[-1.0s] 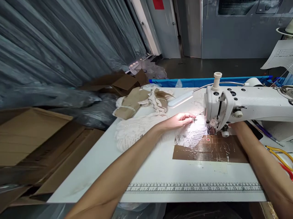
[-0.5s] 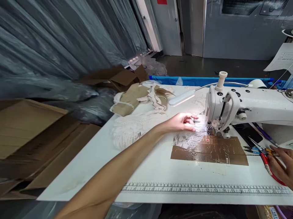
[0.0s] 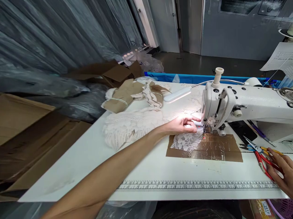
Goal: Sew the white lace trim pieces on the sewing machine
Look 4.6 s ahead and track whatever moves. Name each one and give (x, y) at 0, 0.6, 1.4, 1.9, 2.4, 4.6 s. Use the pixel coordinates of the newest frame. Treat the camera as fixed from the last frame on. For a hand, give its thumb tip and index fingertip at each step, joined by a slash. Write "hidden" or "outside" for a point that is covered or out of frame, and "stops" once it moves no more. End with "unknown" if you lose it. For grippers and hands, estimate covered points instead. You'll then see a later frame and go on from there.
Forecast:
scissors with red and yellow handles: (239, 150) (214, 144) (213, 144) (211, 143) (228, 148) (253, 152)
left hand: (198, 133)/(201, 123) (197, 134)/(202, 120) (198, 134)/(202, 119) (196, 135)/(201, 117) (192, 129)/(189, 127) (166, 144)/(166, 152)

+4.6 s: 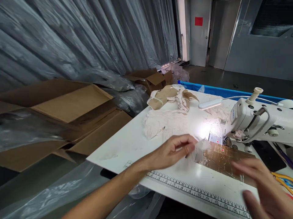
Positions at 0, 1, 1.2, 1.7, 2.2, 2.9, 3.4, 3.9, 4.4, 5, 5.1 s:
white lace trim piece: (192, 155) (221, 162) (222, 163) (221, 158) (214, 160) (212, 157) (212, 157) (212, 157) (212, 157) (214, 161) (215, 157)
left hand: (197, 145)/(193, 152) (218, 125)/(219, 127) (218, 129)/(220, 132) (220, 165)/(219, 150) (214, 152)/(215, 143) (213, 152)/(210, 141) (213, 153)/(210, 140) (213, 153)/(210, 140) (214, 146)/(213, 140) (219, 151)/(220, 148) (220, 150)/(219, 146)

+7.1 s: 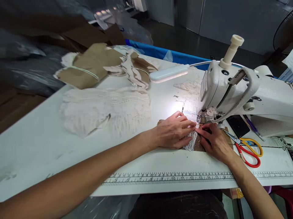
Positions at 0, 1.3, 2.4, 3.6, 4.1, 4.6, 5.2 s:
white lace trim piece: (191, 134) (193, 125) (192, 119) (193, 121) (192, 117) (190, 115) (190, 112)
left hand: (192, 136)/(192, 131) (193, 134)/(189, 134) (195, 133)/(194, 135) (193, 134)/(192, 137) (192, 140)/(193, 136) (191, 139)/(194, 131) (192, 136)/(195, 126)
right hand: (202, 136)/(194, 130) (209, 130)/(203, 128) (201, 143)/(193, 139) (203, 134)/(194, 129) (202, 134)/(194, 127) stops

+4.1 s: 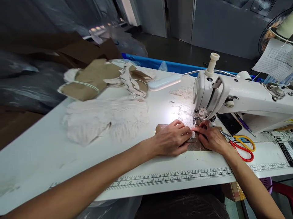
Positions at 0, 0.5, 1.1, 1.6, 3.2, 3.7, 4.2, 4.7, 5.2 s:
white lace trim piece: (188, 119) (186, 117) (186, 115) (186, 112) hidden hidden hidden hidden hidden
white lace trim piece: hidden hidden hidden hidden hidden (88, 125) (151, 144) (192, 149) (193, 141)
left hand: (189, 140)/(189, 137) (188, 140)/(191, 132) (189, 137)/(191, 127) (190, 137)/(192, 126) (119, 103)/(117, 93) (88, 107)/(97, 108) (164, 159)/(160, 157) (185, 133)/(176, 134) (189, 114)/(188, 116)
right hand: (199, 134)/(191, 129) (197, 134)/(190, 128) (197, 134)/(190, 128) (205, 120)/(203, 126) unknown

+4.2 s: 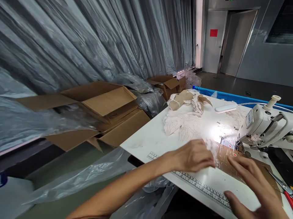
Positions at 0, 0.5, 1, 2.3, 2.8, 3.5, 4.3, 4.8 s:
white lace trim piece: (207, 149) (235, 172) (235, 164) (241, 165) (226, 157) (225, 158) stops
left hand: (215, 165)/(210, 164) (230, 153)/(221, 151) (233, 137)/(230, 138) (232, 164)/(233, 161) (230, 158)/(227, 143) (224, 152)/(223, 141) stops
right hand: (227, 194)/(226, 160) (244, 165)/(248, 175) (248, 160)/(243, 159) (251, 163)/(262, 171) (237, 152)/(234, 149) (239, 160)/(234, 152) (240, 164)/(232, 155) (240, 170)/(230, 161)

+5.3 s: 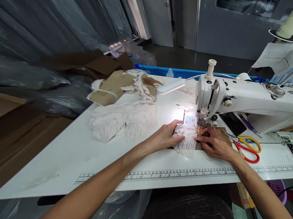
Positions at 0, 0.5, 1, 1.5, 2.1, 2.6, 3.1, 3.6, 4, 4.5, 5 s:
white lace trim piece: (186, 140) (189, 142) (190, 137) (190, 136) (191, 136) (192, 135) (192, 131) (192, 126) (191, 123) (192, 122) (191, 119)
left hand: (184, 135)/(182, 123) (193, 133)/(193, 134) (194, 131)/(195, 126) (193, 132)/(196, 127) (193, 132)/(196, 126) (192, 135)/(192, 135) (192, 135)/(194, 131) (194, 131)/(195, 125) (193, 129)/(195, 122) (194, 132)/(192, 135) (194, 131)/(195, 133)
right hand: (201, 142)/(193, 139) (202, 143)/(193, 140) (201, 138)/(193, 135) (201, 138)/(194, 134) (202, 137)/(194, 134) (202, 139)/(195, 134) (201, 135)/(194, 130) (201, 135)/(196, 130) (206, 135)/(200, 127) (207, 131)/(201, 131) (200, 131)/(198, 132)

